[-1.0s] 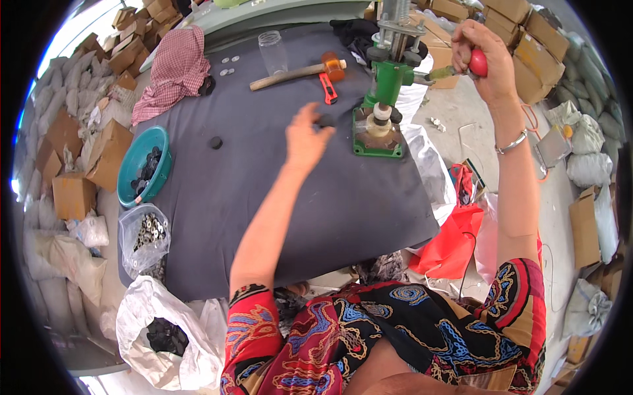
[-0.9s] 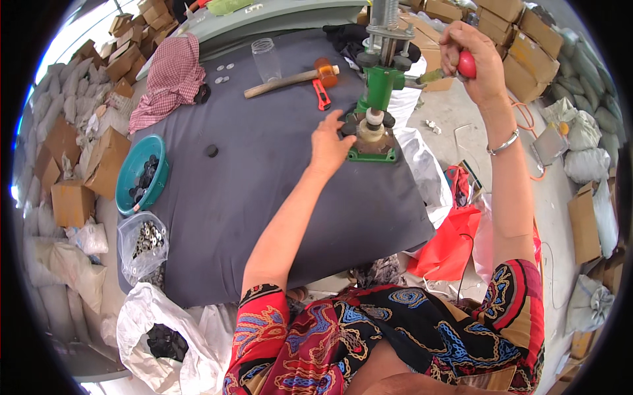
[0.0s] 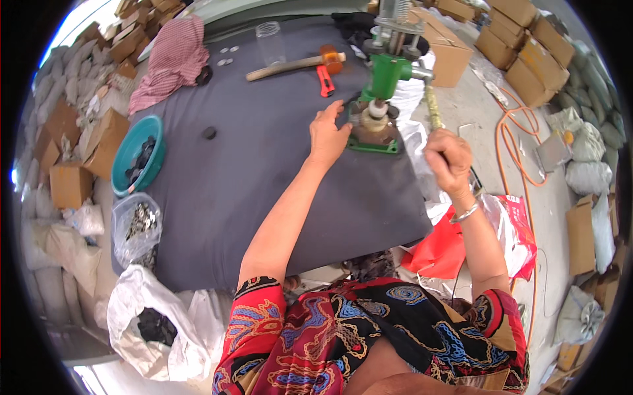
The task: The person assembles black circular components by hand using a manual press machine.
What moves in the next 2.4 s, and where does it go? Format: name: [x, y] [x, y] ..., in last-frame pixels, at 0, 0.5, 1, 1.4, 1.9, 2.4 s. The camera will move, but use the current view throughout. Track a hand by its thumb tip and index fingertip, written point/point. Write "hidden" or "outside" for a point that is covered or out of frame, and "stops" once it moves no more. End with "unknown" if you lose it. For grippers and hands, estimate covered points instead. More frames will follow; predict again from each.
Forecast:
press lever with red ball knob: [435, 118] [452, 65] [454, 62] [453, 61] [436, 106] [449, 58]
black round component: [209, 132] [210, 134] [306, 111] [370, 114] [364, 114] [258, 228]
left hand: [347, 127]/[337, 103] [217, 135]/[201, 128] [314, 121]/[298, 96] [373, 125]/[360, 95] [368, 123]/[349, 95] [278, 205]/[270, 189]
right hand: [425, 153]/[430, 154] [470, 20]/[461, 30] [474, 16]/[461, 25] [481, 18]/[469, 32] [439, 120]/[437, 125] [473, 34]/[460, 29]

